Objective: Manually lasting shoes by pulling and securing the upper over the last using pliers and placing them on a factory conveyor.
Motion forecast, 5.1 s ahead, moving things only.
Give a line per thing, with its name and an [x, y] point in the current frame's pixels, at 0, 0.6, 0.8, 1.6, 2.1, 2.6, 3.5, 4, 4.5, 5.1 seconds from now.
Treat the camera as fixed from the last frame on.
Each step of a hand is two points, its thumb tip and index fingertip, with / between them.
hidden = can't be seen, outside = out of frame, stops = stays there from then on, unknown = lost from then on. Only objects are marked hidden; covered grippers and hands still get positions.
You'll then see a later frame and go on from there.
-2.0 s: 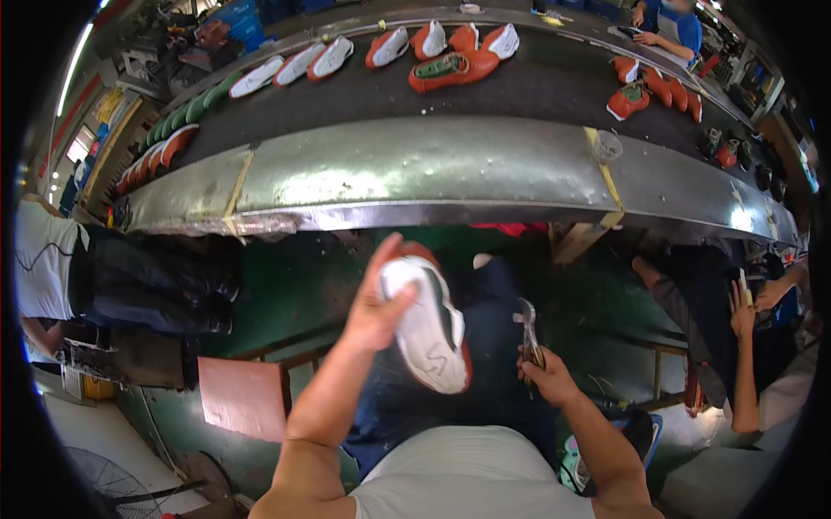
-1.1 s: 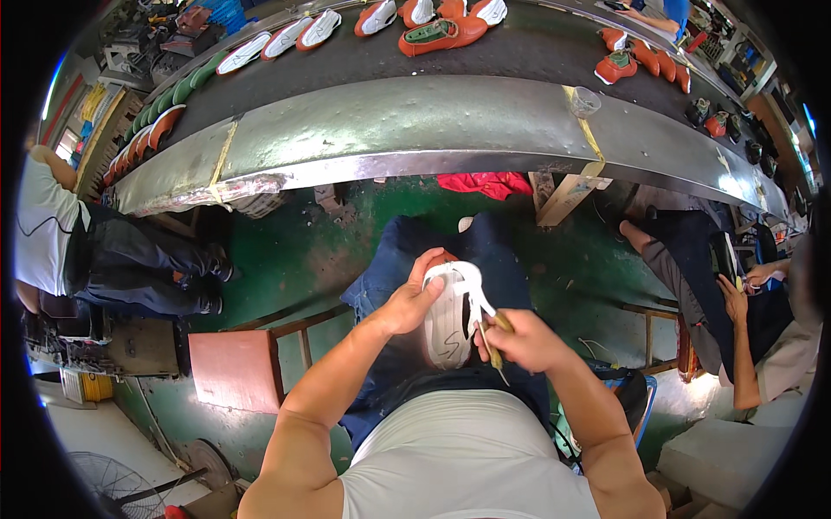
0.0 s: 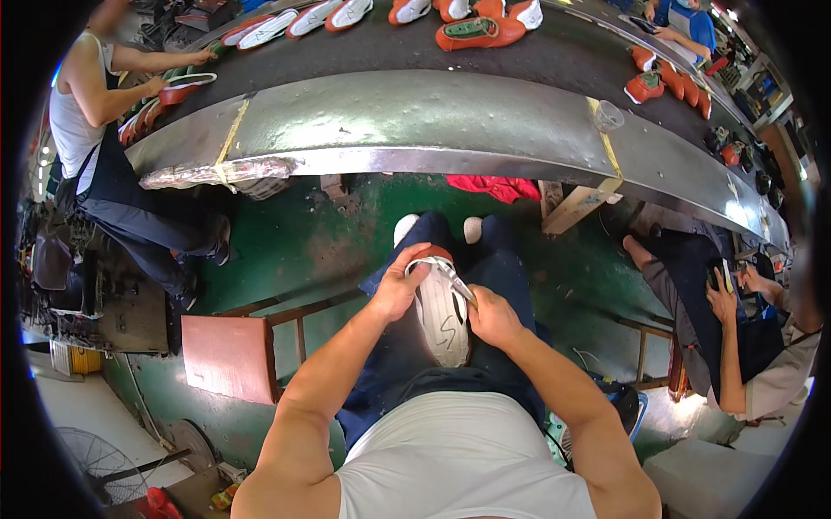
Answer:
orange shoe on a green last: [441, 309] [486, 324] [476, 337] [491, 311] [476, 300] [473, 285] [467, 319] [465, 319] [478, 316] [477, 312]
metal lasting pliers: [458, 285] hidden hidden [492, 364] [492, 364] [492, 364] [534, 343] [518, 312] [490, 335] [483, 344]
left hand: [430, 265]/[434, 244] [469, 349]/[485, 290] [467, 340]/[444, 288] [486, 324]/[458, 255] [471, 325]/[462, 255] [474, 316]/[455, 246] [476, 326]/[476, 299] [454, 306]/[460, 308] [454, 352]/[457, 300] [446, 298]/[461, 300]
right hand: [468, 302]/[471, 288] [497, 309]/[472, 318] [485, 322]/[464, 328] [495, 311]/[482, 316] [507, 280]/[494, 258] [474, 312]/[477, 251] [536, 374]/[526, 365] [516, 317]/[507, 323] [509, 348]/[511, 332] [488, 366]/[497, 357]

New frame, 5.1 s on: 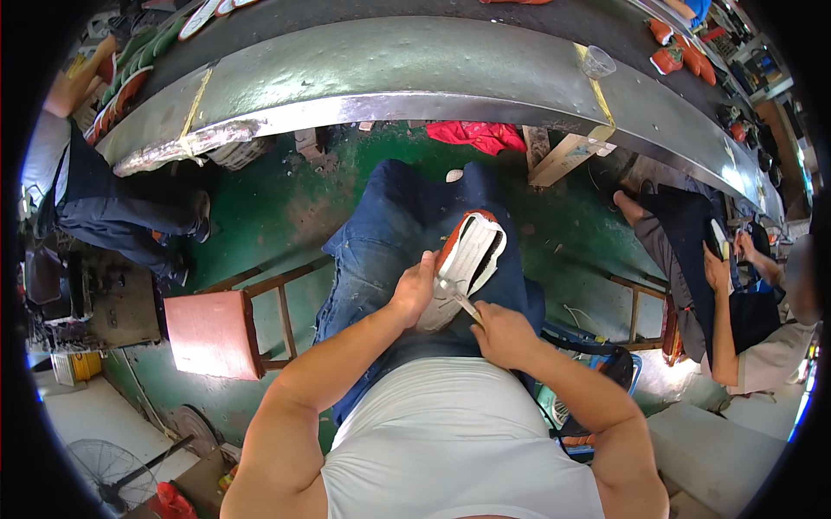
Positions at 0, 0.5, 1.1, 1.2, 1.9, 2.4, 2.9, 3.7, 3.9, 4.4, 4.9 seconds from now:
orange shoe on a green last: [461, 269] [462, 267] [460, 271] [459, 269] [472, 245] [459, 278] [460, 278] [456, 272] [458, 269] [463, 274] [460, 276]
metal lasting pliers: [466, 305] [499, 275] [490, 256] [476, 277] [531, 281] [494, 288] [495, 289] [476, 277] [475, 279] [524, 260] [490, 307]
left hand: [427, 255]/[443, 257] [450, 276]/[457, 243] [438, 280]/[433, 266] [438, 278]/[435, 265] [487, 262]/[473, 182] [441, 275]/[453, 247] [451, 263]/[438, 269] [450, 249]/[457, 245] [458, 248]/[457, 240] [473, 253]/[461, 245] [479, 261]/[464, 253]
right hand: [474, 328]/[482, 318] [509, 310]/[511, 299] [497, 280]/[497, 275] [481, 294]/[490, 291] [535, 290]/[518, 303] [496, 317]/[500, 312] [498, 319]/[501, 314] [477, 304]/[485, 307] [468, 306]/[471, 311] [520, 276]/[515, 287] [503, 329]/[502, 318]

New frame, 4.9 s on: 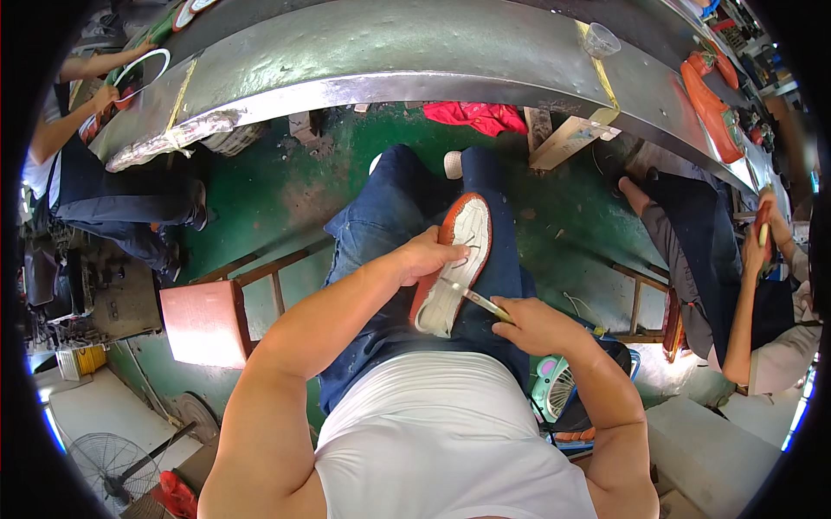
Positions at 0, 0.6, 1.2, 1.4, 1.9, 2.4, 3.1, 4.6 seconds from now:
orange shoe on a green last: [452, 265] [453, 267] [455, 267] [449, 263] [460, 267] [457, 265] [453, 222] outside
metal lasting pliers: [479, 301] [469, 300] [471, 301] [465, 301] [501, 300] [479, 285] [518, 277] [478, 218]
left hand: [471, 250]/[457, 240] [470, 251]/[456, 240] [472, 254]/[454, 241] [466, 250]/[452, 240] [459, 278]/[437, 235] [442, 306]/[423, 247] [426, 182]/[440, 179] outside
right hand: [494, 323]/[493, 311] [489, 323]/[496, 296] [494, 322]/[500, 311] [482, 322]/[488, 314] [506, 325]/[515, 326] [478, 307]/[492, 306] [486, 316]/[493, 283] [482, 235]/[494, 219]

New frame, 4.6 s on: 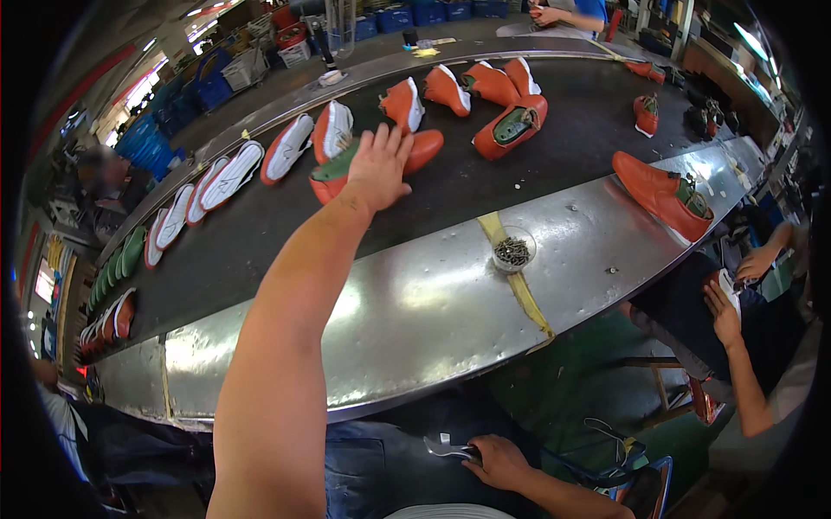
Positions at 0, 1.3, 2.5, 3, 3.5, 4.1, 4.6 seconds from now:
orange shoe on a green last: [377, 165] [416, 168] stops
metal lasting pliers: [457, 450] [470, 427] [472, 516] outside outside outside [420, 517]
orange shoe on a green last: [332, 131] [332, 131] [214, 448] outside outside outside outside
orange shoe on a green last: [287, 147] [311, 135] [204, 347] [211, 356] stops
left hand: [410, 175]/[402, 138] [312, 134]/[305, 150] [265, 363]/[233, 324] [259, 366]/[261, 334] [404, 497]/[397, 463] [399, 497]/[390, 466] [399, 469]/[392, 433]
right hand: [465, 464]/[473, 445] [464, 443]/[476, 425] [486, 502]/[495, 484] [498, 508]/[493, 500] outside/[461, 517] outside [455, 483]/[457, 474]

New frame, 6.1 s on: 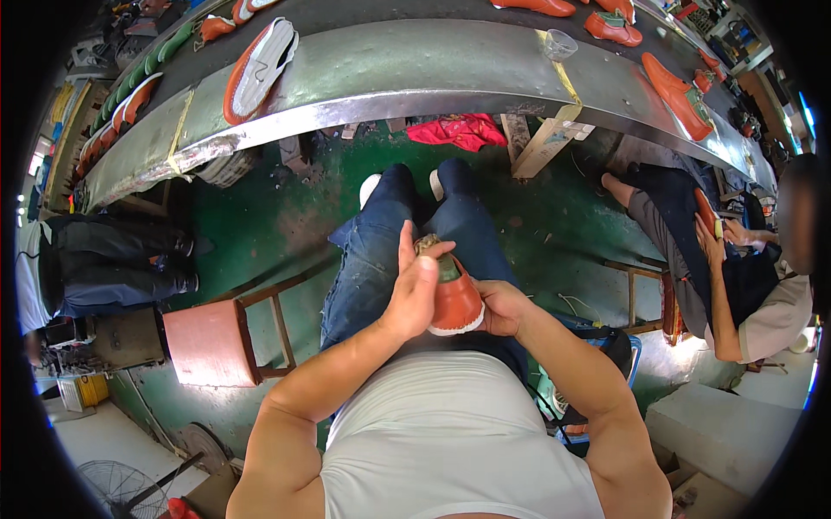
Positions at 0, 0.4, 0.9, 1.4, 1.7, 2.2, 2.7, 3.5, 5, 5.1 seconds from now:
metal lasting pliers: hidden hidden hidden [456, 321] [456, 321] [468, 324] [504, 282] [514, 264] [463, 284] [461, 290]
orange shoe on a green last: [451, 291] [454, 300] [452, 289] [453, 273] [445, 254] [447, 208] [449, 265] [448, 257] [459, 270] [454, 272]
left hand: [430, 267]/[451, 245] [441, 262]/[462, 267] [438, 243]/[459, 251] [429, 223]/[454, 222] [439, 289]/[449, 215] [453, 232]/[422, 168] [433, 247]/[436, 233] [418, 295]/[430, 244] [447, 300]/[432, 257] [434, 273]/[439, 259]
right hand: [468, 274]/[446, 284] [470, 285]/[453, 294] [476, 297]/[482, 272] [453, 301]/[459, 238] [458, 282]/[465, 221] [489, 341]/[489, 299] [498, 316]/[499, 305] [524, 300]/[519, 269] [505, 307]/[496, 282] [501, 317]/[496, 301]

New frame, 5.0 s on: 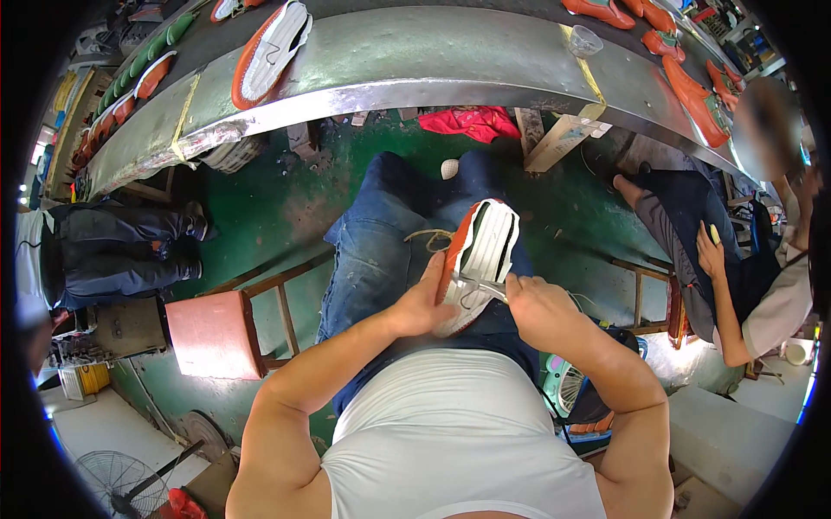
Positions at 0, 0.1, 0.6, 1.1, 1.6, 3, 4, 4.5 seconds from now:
metal lasting pliers: [487, 287] [483, 292] [488, 262] [509, 239] [495, 274] [487, 263] [500, 257] [499, 211]
left hand: [463, 298]/[448, 251] [450, 269]/[454, 253] [445, 263]/[445, 244] [467, 281]/[479, 247] [453, 306]/[440, 254] [435, 249]/[451, 240] [456, 260]/[464, 226] [458, 266]/[472, 235]
right hand: [521, 307]/[513, 281] [517, 317]/[512, 299] [508, 293]/[513, 274] [503, 266]/[515, 266] [500, 301]/[509, 306] [502, 300]/[513, 294] [487, 287]/[481, 295] [495, 238]/[504, 259]

